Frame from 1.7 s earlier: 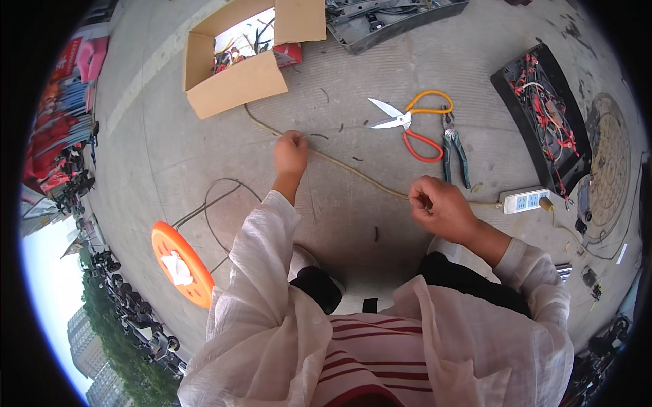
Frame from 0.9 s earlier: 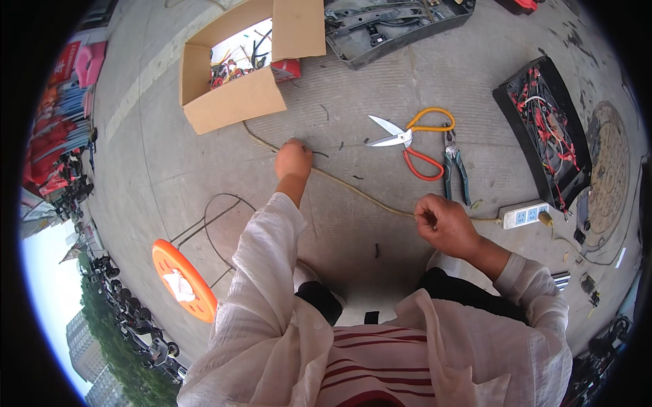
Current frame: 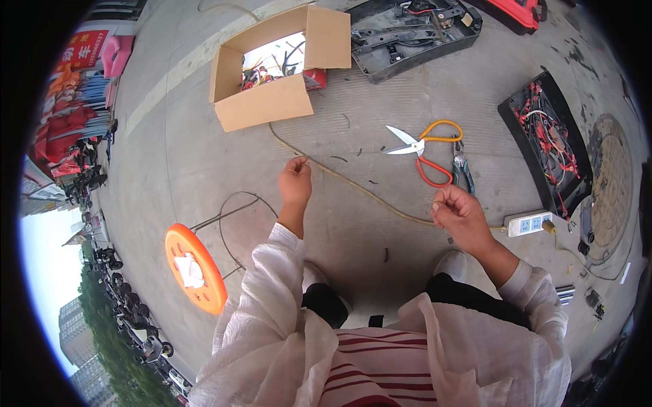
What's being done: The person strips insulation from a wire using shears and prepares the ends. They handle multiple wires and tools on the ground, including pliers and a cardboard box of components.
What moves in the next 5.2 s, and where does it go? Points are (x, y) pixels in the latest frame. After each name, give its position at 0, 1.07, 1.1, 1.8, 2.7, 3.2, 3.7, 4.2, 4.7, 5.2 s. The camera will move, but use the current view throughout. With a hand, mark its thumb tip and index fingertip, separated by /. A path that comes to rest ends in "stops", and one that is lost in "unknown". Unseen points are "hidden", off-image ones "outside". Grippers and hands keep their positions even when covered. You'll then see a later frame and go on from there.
thin twisted copper wire strands: (435, 201) (460, 212) stops
left hand: (308, 165)/(308, 161) (326, 159)/(324, 153) (326, 158)/(324, 153) (325, 161)/(323, 156) (326, 158)/(325, 155) (323, 155)/(325, 149) (327, 157)/(330, 150) (327, 157)/(327, 149) stops
right hand: (434, 209)/(437, 209) (461, 217)/(462, 219) (461, 217)/(462, 219) (459, 217)/(461, 218) stops

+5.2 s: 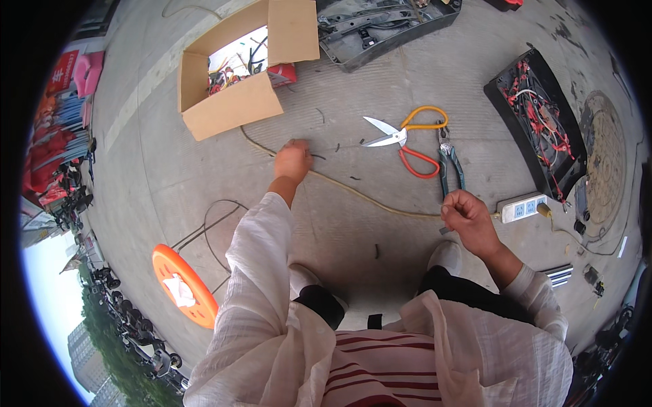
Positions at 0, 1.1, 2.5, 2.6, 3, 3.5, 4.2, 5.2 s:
thin twisted copper wire strands: (445, 205) (400, 215) (401, 221) (399, 224) (402, 225) (415, 167) (480, 137) (498, 241)
left hand: (305, 154)/(304, 150) (390, 216)/(396, 213) (398, 228)/(397, 225) (397, 229)/(397, 226) (397, 231)/(398, 226) (278, 109)/(281, 110) (290, 169)/(291, 158) (328, 136)/(329, 132)
right hand: (444, 209)/(448, 212) (421, 219)/(418, 217) (415, 227)/(416, 221) (413, 231)/(413, 224) (415, 230)/(416, 226) (418, 176)/(424, 170) (477, 144)/(482, 140) (479, 240)/(502, 227)

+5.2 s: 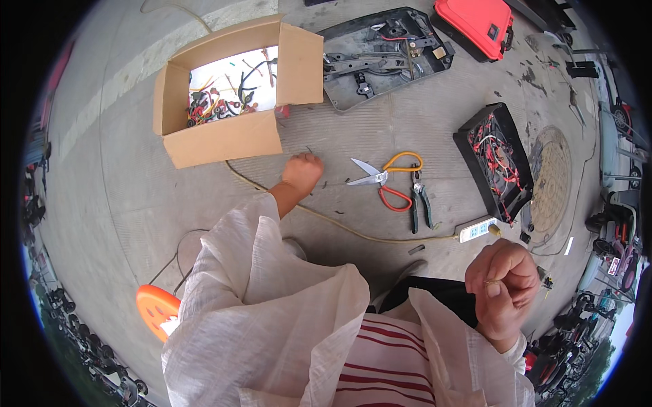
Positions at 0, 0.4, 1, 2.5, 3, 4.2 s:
thin twisted copper wire strands: (493, 282) (494, 297) (486, 291) (482, 297) (437, 166) (444, 225)
left hand: (311, 170)/(311, 165) (305, 165)/(304, 161) (290, 174)/(290, 168) (296, 173)/(296, 170) (353, 150)/(354, 150) (435, 230)/(411, 219)
right hand: (484, 282)/(495, 276) (486, 297)/(496, 292) (481, 293)/(489, 288) (476, 300)/(485, 293) (441, 173)/(447, 166) (461, 235)/(467, 229)

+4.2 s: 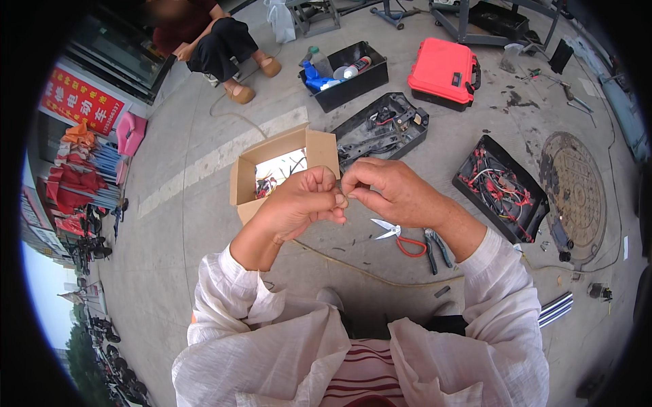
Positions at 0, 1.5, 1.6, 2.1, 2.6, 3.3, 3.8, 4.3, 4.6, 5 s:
thin twisted copper wire strands: (341, 191) (364, 200) (355, 178) (351, 182) (361, 186) (403, 229) (394, 211) (390, 220) (383, 225) (385, 234)
left hand: (341, 197)/(325, 192) (354, 199)/(355, 190) (349, 187)/(346, 181) (346, 187)/(348, 187) (350, 192)/(349, 186) (331, 232)/(332, 227) (343, 233)/(343, 230) (344, 235)/(344, 232) (344, 234)/(344, 231) (337, 230)/(336, 229)
right hand: (355, 196)/(356, 191) (369, 198)/(368, 205) (363, 184)/(359, 177) (362, 188)/(360, 176) (366, 183)/(369, 193) (402, 226)/(401, 234) (395, 208)/(394, 215) (393, 215)/(392, 220) (386, 221)/(385, 226) (388, 229)/(388, 235)

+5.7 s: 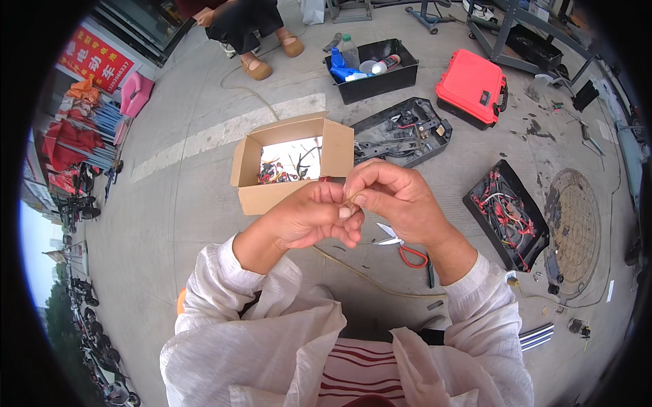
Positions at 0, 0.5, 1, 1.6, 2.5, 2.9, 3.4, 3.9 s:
thin twisted copper wire strands: (350, 201) (379, 220) (388, 219) (378, 216) (381, 213) (393, 219) (384, 215) (386, 214)
left hand: (348, 210)/(357, 209) (376, 227)/(387, 228) (377, 212)/(393, 217) (368, 217)/(377, 218) (376, 215)/(378, 216) (385, 222)/(383, 218) (378, 216)/(380, 217) (380, 217)/(379, 217)
right hand: (357, 198)/(353, 194) (394, 220)/(390, 215) (405, 226)/(404, 217) (400, 218)/(396, 211) (398, 225)/(398, 214) (397, 216)/(400, 223) (400, 222)/(406, 214) (398, 219)/(401, 214)

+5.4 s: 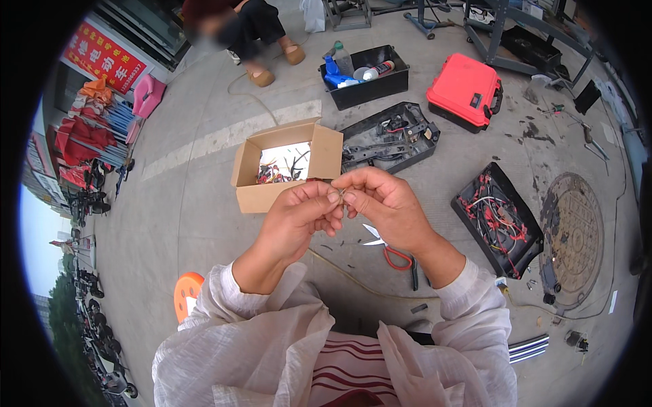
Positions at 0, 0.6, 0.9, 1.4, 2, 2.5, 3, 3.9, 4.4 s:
thin twisted copper wire strands: (341, 194) (347, 210) (410, 157) (399, 179) (414, 229) (317, 157) (336, 103) (359, 157) (368, 125)
short copper wire piece: hidden hidden hidden (310, 154) (310, 154) (282, 136) (342, 94) (365, 161) (370, 113)
left hand: (332, 194)/(338, 202) (344, 212)/(342, 215) (212, 133)/(219, 127) (280, 176)/(280, 175) (299, 160)/(303, 158) (279, 137)/(282, 137) (326, 108)/(331, 101) (352, 145)/(356, 140) (355, 118)/(361, 110)
right hand: (348, 192)/(340, 190) (355, 209)/(358, 204) (408, 158)/(402, 158) (399, 176)/(397, 179) (417, 225)/(415, 230) (322, 159)/(321, 160) (341, 101)/(339, 103) (369, 152)/(364, 128) (380, 131)/(384, 120)

